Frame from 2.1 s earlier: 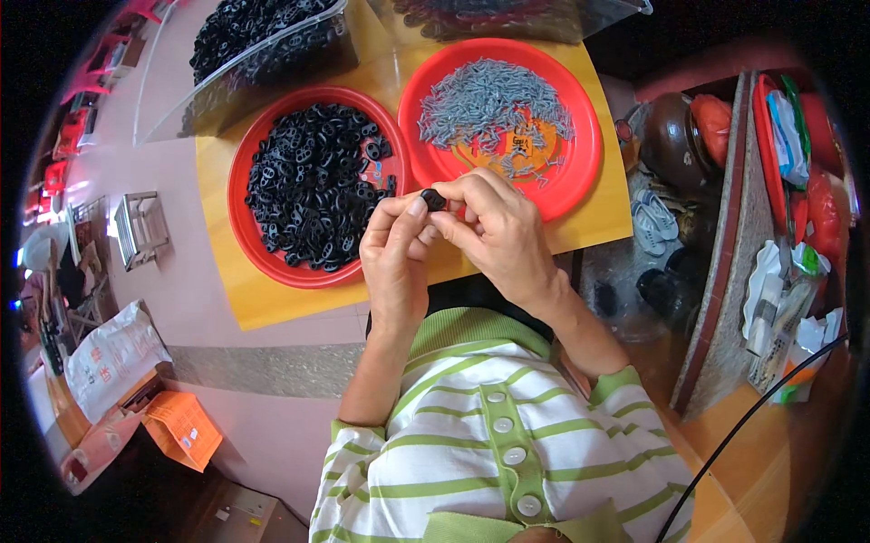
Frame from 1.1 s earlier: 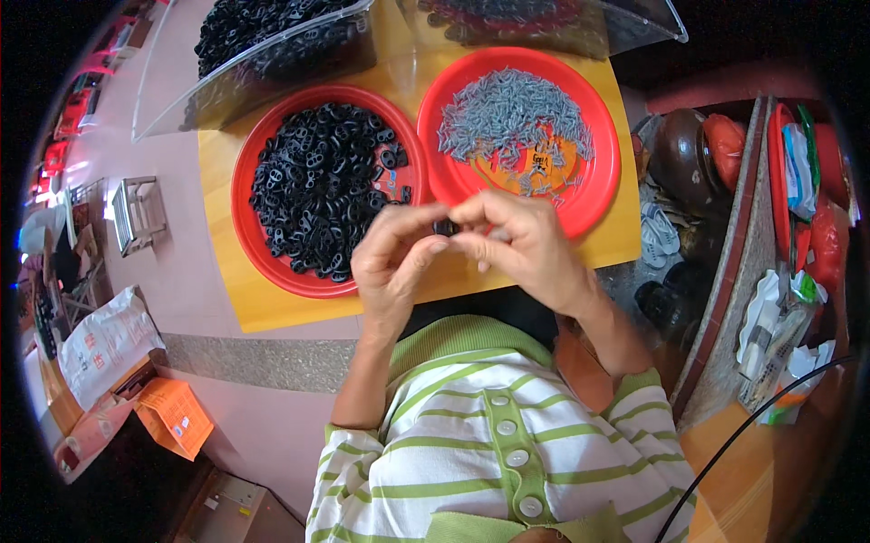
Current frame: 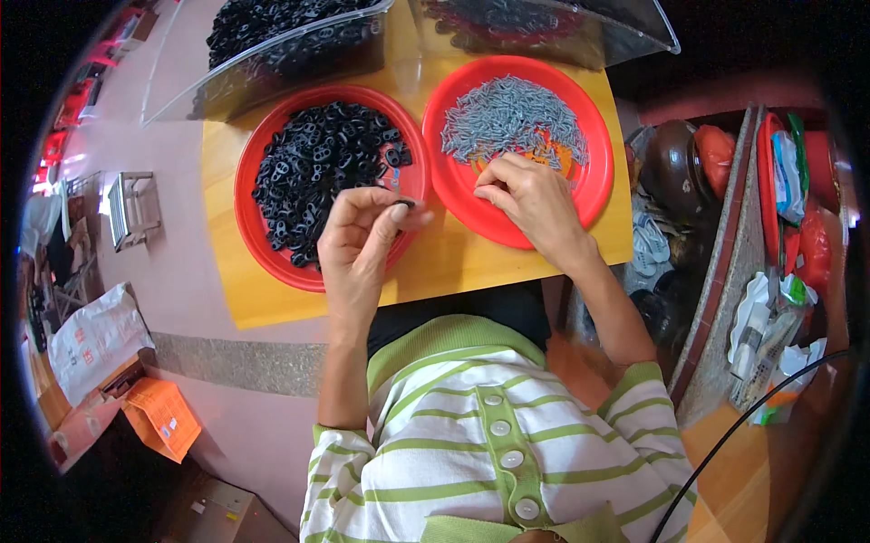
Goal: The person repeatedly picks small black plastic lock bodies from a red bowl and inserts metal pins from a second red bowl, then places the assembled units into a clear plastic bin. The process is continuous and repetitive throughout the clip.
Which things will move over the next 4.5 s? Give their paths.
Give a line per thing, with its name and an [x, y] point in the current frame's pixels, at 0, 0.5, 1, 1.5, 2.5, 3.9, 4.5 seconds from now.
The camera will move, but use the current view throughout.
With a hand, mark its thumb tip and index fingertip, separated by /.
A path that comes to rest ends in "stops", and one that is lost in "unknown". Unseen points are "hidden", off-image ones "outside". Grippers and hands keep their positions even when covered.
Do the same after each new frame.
black plastic lock body: [405, 204] [418, 231] [440, 235] [448, 223] [446, 220] [404, 234] [388, 234]
small metal pin: hidden hidden [473, 198] [462, 222] [457, 221] [416, 232] [399, 233]
left hand: [400, 208]/[396, 199] [415, 236]/[418, 225] [427, 241]/[435, 221] [443, 229]/[451, 218] [444, 229]/[450, 221] [403, 237]/[407, 236] [386, 237]/[392, 234]
right hand: [484, 191]/[493, 186] [488, 190]/[496, 184] [488, 206]/[485, 197] [476, 222]/[472, 212] [469, 222]/[465, 220] [402, 170]/[407, 153] [399, 171]/[402, 153]

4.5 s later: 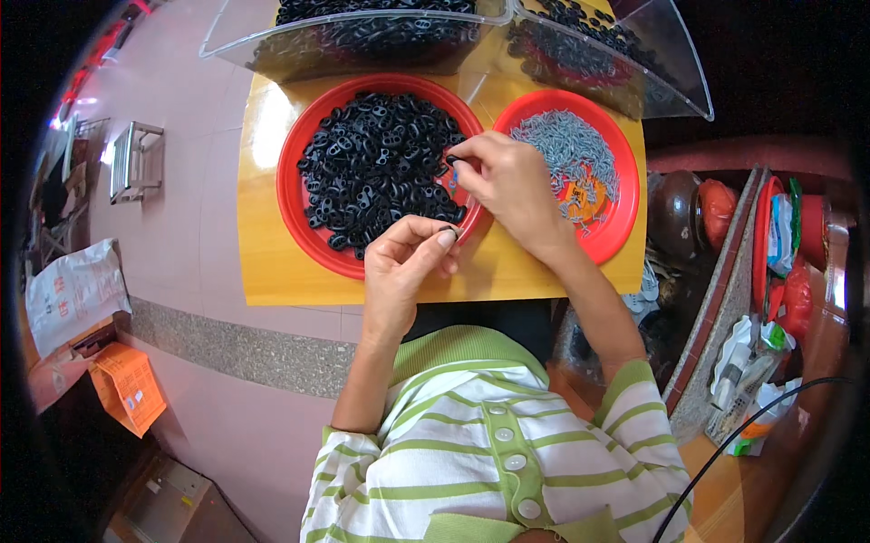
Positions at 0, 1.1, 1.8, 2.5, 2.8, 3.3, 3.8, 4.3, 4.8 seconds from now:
black plastic lock body: [447, 231] [490, 213] [493, 214] [502, 216] [506, 214] [503, 227] [498, 231] hidden hidden
small metal pin: [458, 232] [500, 213] hidden hidden hidden hidden hidden hidden hidden
black plastic lock body: [451, 160] [512, 208] [505, 210] [507, 214] [509, 213] [506, 226] [500, 231] hidden hidden
left hand: [446, 233]/[450, 231] [492, 219]/[493, 218] [491, 221]/[494, 215] [482, 212]/[492, 221] [487, 210]/[495, 199] [490, 234]/[494, 211] [485, 236]/[485, 215] [463, 171]/[467, 151] [460, 173]/[465, 159]
right hand: [461, 173]/[466, 158] [530, 213]/[514, 194] [520, 219]/[510, 207] [509, 236]/[517, 206] [513, 234]/[523, 208] [508, 247]/[517, 224] [504, 243]/[505, 227] [665, 63]/[678, 47] [530, 189]/[534, 185]

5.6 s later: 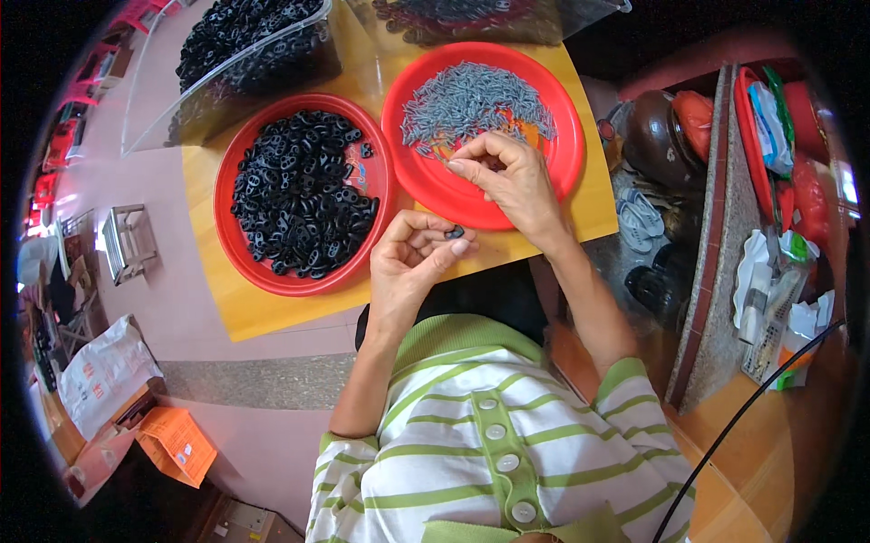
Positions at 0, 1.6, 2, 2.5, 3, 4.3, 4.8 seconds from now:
black plastic lock body: [454, 232] [436, 217] [436, 225] [433, 222] [403, 241] [374, 229] [369, 220]
small metal pin: [443, 160] [443, 211] [442, 225] [440, 222] [406, 239] [384, 225] [377, 217]
left hand: [456, 239]/[444, 227] [431, 224]/[441, 214] [434, 231]/[443, 225] [431, 229]/[440, 223] [403, 246]/[411, 239] [376, 236]/[382, 227] [366, 228]/[371, 215]
right hand: [460, 164]/[465, 165] [456, 207]/[448, 205] [454, 218]/[446, 220] [452, 215]/[445, 213] [416, 236]/[410, 235] [343, 180]/[345, 165] [402, 194]/[399, 178]

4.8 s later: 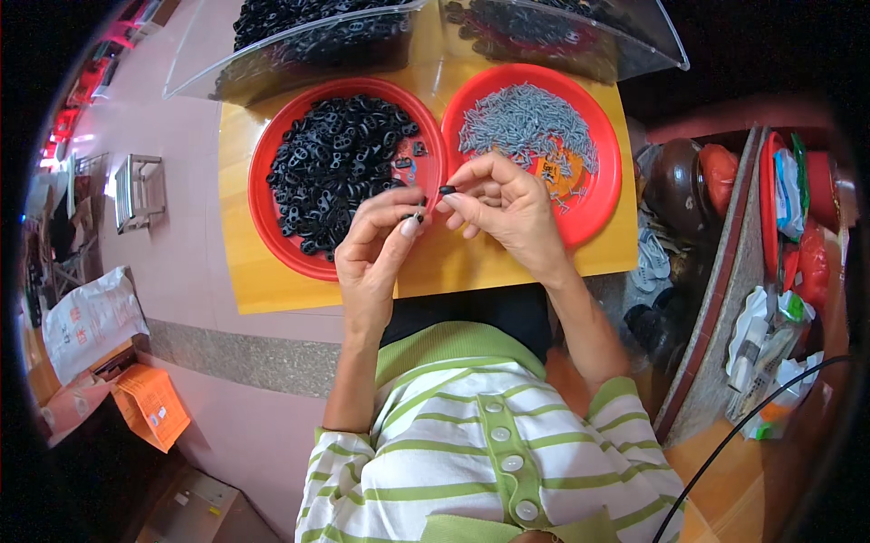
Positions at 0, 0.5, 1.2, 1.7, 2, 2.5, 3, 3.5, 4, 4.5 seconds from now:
black plastic lock body: [417, 217] [461, 216] [463, 221] [455, 226] [458, 227] [458, 225] [459, 221] [463, 215] [466, 215] [473, 215]
small metal pin: [426, 216] [472, 216] [472, 220] hidden hidden hidden hidden hidden hidden hidden
black plastic lock body: [447, 190] [486, 197] [486, 208] [473, 220] [477, 217] [473, 218] [473, 215] stops
left hand: [413, 224]/[420, 212] [462, 224]/[470, 208] [460, 229]/[464, 221] [456, 231]/[455, 229] [459, 232]/[458, 231] [459, 231]/[462, 228] [461, 229]/[462, 224] [457, 223]/[467, 217] [456, 219]/[465, 215] [465, 218]/[475, 216]
right hand: [454, 198]/[453, 183] [491, 212]/[493, 188] [501, 212]/[489, 195] [488, 225]/[477, 207] [493, 222]/[481, 205] [488, 225]/[478, 208] [489, 220]/[480, 205] [491, 211]/[482, 197] [489, 212]/[480, 200] [490, 218]/[484, 206]

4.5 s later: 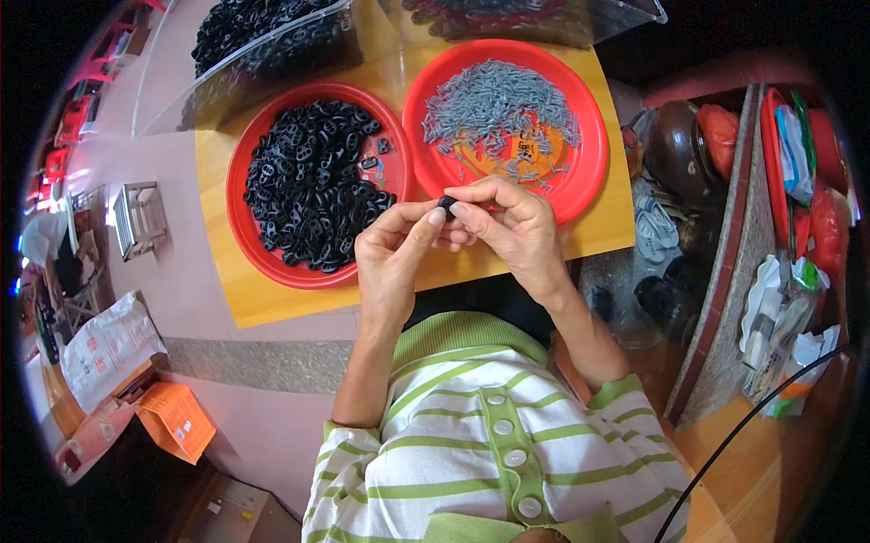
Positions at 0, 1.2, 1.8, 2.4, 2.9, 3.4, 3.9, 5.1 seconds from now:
black plastic lock body: [383, 145] [383, 145] [383, 145] [390, 152] [390, 192] [437, 200] [449, 217] [445, 214]
small metal pin: hidden hidden hidden hidden hidden [454, 187] [453, 206] [454, 214]
left hand: [435, 212]/[447, 209] [436, 231]/[436, 208] [378, 163]/[378, 141] [385, 161]/[378, 148] [393, 199]/[387, 188] [440, 209]/[441, 197] [438, 202]/[448, 204] [440, 222]/[448, 215]
right hand: [462, 209]/[455, 197] [450, 237]/[452, 223] outside [475, 171]/[478, 166] [474, 174]/[475, 166] [473, 192]/[483, 181] [467, 213]/[473, 199] [467, 213]/[466, 208]

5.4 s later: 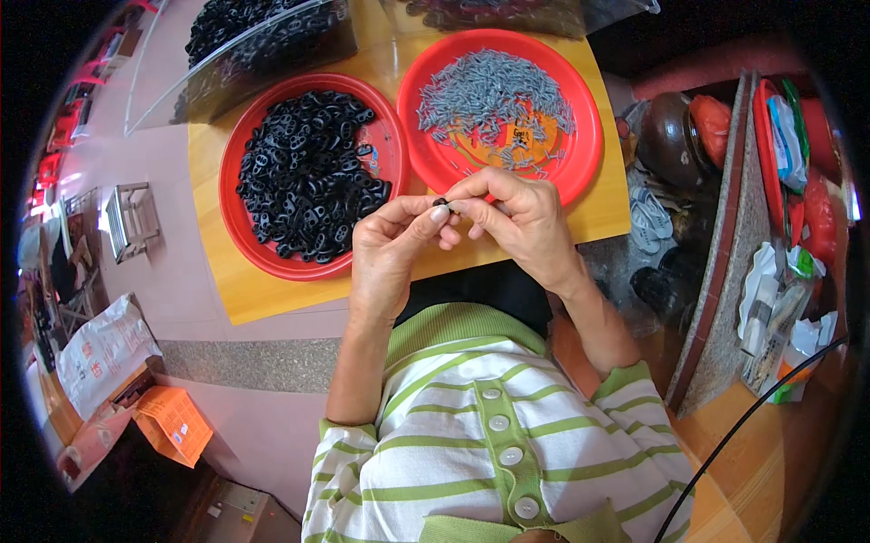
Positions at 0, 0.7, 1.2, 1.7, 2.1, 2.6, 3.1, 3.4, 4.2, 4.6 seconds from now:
black plastic lock body: [440, 204] [386, 216] [390, 220] [383, 190] [416, 181] [423, 181] [415, 181] [424, 183] [427, 191] [428, 191]
small metal pin: [449, 204] [397, 215] [401, 218] [394, 185] [427, 179] hidden hidden hidden hidden hidden
black plastic lock body: hidden hidden hidden [396, 156] [435, 170] [453, 166] [450, 168] [448, 170] [447, 177] [444, 183]
left hand: [439, 211]/[446, 207] [383, 221]/[390, 213] [386, 227]/[393, 216] [380, 198]/[388, 189] [414, 186]/[421, 181] [420, 186]/[427, 178] [412, 185]/[420, 176] [424, 190]/[428, 184] [427, 198]/[429, 189] [431, 200]/[432, 189]
right hand: [460, 202]/[460, 200] [375, 157]/[376, 148] [363, 169]/[360, 160] [407, 155]/[394, 144] [452, 173]/[433, 152] [460, 172]/[455, 158] [463, 174]/[462, 165] [459, 177]/[457, 168] [458, 185]/[455, 178] [455, 192]/[453, 183]

